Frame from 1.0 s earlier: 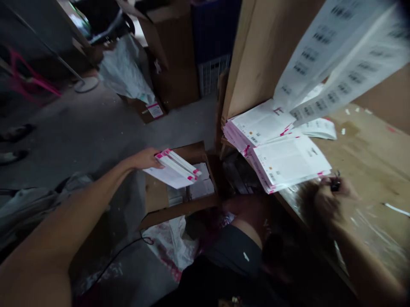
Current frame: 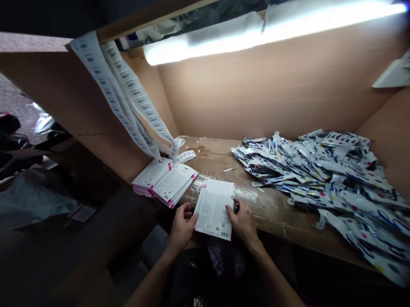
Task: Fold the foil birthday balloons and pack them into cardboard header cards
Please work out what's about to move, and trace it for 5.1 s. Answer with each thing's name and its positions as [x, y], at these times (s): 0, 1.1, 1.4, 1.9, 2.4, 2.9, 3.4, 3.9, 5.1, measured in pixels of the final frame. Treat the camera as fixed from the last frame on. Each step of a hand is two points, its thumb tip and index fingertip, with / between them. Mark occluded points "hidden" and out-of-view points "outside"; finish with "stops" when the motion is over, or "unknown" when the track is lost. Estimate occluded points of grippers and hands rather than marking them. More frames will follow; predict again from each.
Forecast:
bundle of happy birthday header cards: hidden [274, 220] [279, 198] [278, 211] [260, 232] [257, 239] [252, 246] [247, 273] [199, 246]
small dark snips: [235, 205] hidden hidden [325, 211] hidden hidden hidden hidden [264, 222]
left hand: [197, 213]/[190, 206] [262, 196]/[262, 189] [271, 194]/[267, 188] [281, 198]/[279, 195] [268, 217]/[265, 212] [266, 224]/[265, 215] [262, 231]/[268, 221] [258, 242]/[255, 220] [239, 243]/[233, 237]
right hand: [229, 207]/[233, 200] [259, 214]/[257, 215] [312, 204]/[307, 197] [310, 204]/[308, 202] [280, 212]/[281, 220] [283, 216]/[285, 224] [275, 215]/[270, 220] [277, 230]/[267, 217] [253, 219]/[256, 226]

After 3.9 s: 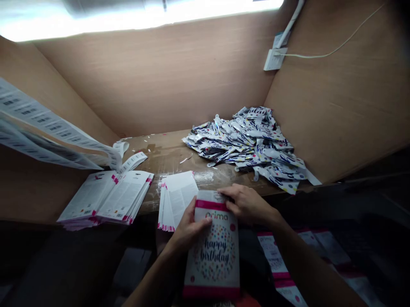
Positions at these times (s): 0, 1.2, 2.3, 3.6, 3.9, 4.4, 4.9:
bundle of happy birthday header cards: [213, 246] [168, 249] [131, 229] [122, 195] stops
small dark snips: hidden [215, 197] [205, 231] [216, 197] [217, 197] [222, 197] [227, 196]
left hand: [212, 217]/[210, 199] [202, 225]/[195, 224] [104, 205]/[109, 192] [191, 213]/[180, 199] [189, 210]/[178, 197] [189, 211]/[181, 197] [182, 197]/[178, 185]
right hand: [226, 199]/[218, 192] [206, 199]/[210, 204] [204, 243]/[207, 245] [207, 200]/[208, 196] [208, 200]/[211, 194] [206, 204]/[208, 197] [216, 200]/[217, 191]

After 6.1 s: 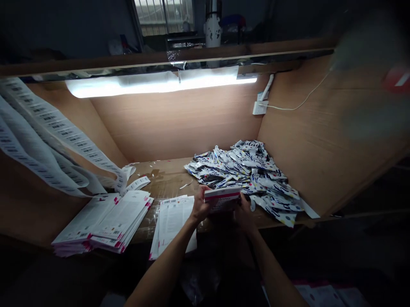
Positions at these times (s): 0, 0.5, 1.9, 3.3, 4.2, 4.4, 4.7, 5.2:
bundle of happy birthday header cards: [222, 201] [213, 218] [203, 281] [163, 295] [170, 286] [173, 284] [168, 287] [156, 283]
small dark snips: hidden [259, 210] hidden [209, 237] [215, 235] [223, 226] [215, 242] [217, 241]
left hand: [218, 200]/[212, 193] [209, 203]/[211, 203] [207, 252]/[209, 242] [194, 259]/[197, 251] [199, 273]/[192, 271] [197, 270]/[189, 267] [199, 274]/[191, 270] [191, 269]/[189, 267]
right hand: [232, 201]/[229, 193] [255, 201]/[254, 202] [218, 241]/[222, 250] [208, 236]/[211, 243] [212, 241]/[214, 244] [215, 236]/[218, 241] [207, 248]/[211, 252] [214, 250]/[215, 258]

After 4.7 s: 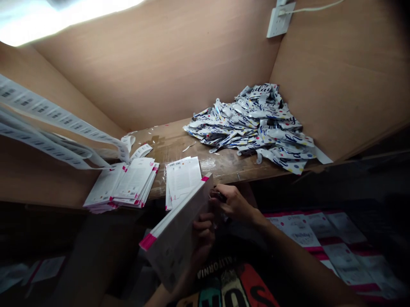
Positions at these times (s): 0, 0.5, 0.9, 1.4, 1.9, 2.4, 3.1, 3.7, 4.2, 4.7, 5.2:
bundle of happy birthday header cards: [178, 232] [168, 230] [110, 206] [133, 181] stops
bundle of happy birthday header cards: hidden hidden hidden hidden hidden [202, 186] [203, 187] [208, 188] [208, 178] [220, 185] [215, 159]
small dark snips: [218, 195] [220, 195] [243, 192] [218, 186] [211, 181] [217, 177] [218, 177] [224, 180] [226, 165] [231, 159] [236, 154]
left hand: [205, 220]/[198, 218] [198, 217]/[195, 216] [100, 192]/[94, 172] [151, 172]/[145, 166] [190, 190]/[182, 179] [187, 191]/[182, 182] [190, 191]/[188, 180] [187, 191]/[188, 181] [199, 170]/[198, 164] [204, 184]/[205, 183] [211, 158]/[210, 152]
right hand: [210, 201]/[215, 203] [216, 203]/[218, 209] [236, 198]/[239, 202] [210, 190]/[211, 189] [204, 187]/[203, 183] [209, 181]/[208, 179] [210, 182]/[213, 176] [216, 183]/[217, 177] [215, 170]/[217, 161] unknown

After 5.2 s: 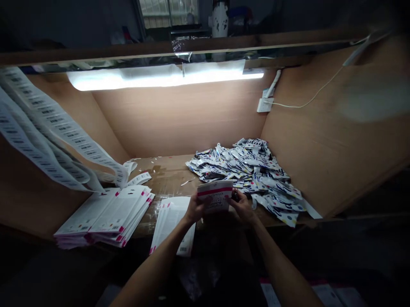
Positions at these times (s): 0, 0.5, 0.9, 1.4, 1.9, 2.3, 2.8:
bundle of happy birthday header cards: [216, 199] [217, 197] [215, 201] [211, 214] [207, 258] [209, 283] [209, 282]
small dark snips: [235, 196] [237, 193] [246, 202] [258, 214] hidden hidden hidden
left hand: [213, 197]/[211, 191] [215, 195]/[214, 190] [218, 199]/[216, 194] [207, 198]/[208, 196] [209, 237]/[209, 232] [213, 251]/[213, 249] [212, 253]/[212, 241]
right hand: [227, 198]/[225, 192] [232, 192]/[230, 186] [228, 192]/[215, 179] [258, 202]/[256, 199] [219, 240]/[212, 232] [219, 250]/[216, 249] [222, 243]/[216, 240]

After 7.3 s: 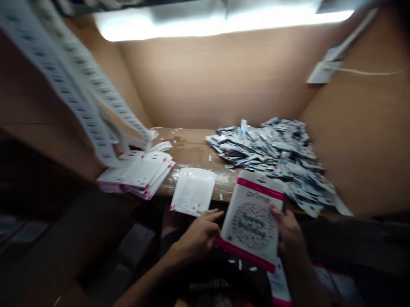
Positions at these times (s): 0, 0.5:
bundle of happy birthday header cards: [252, 222] [230, 203]
left hand: [228, 237]/[226, 242] [182, 210]/[184, 210]

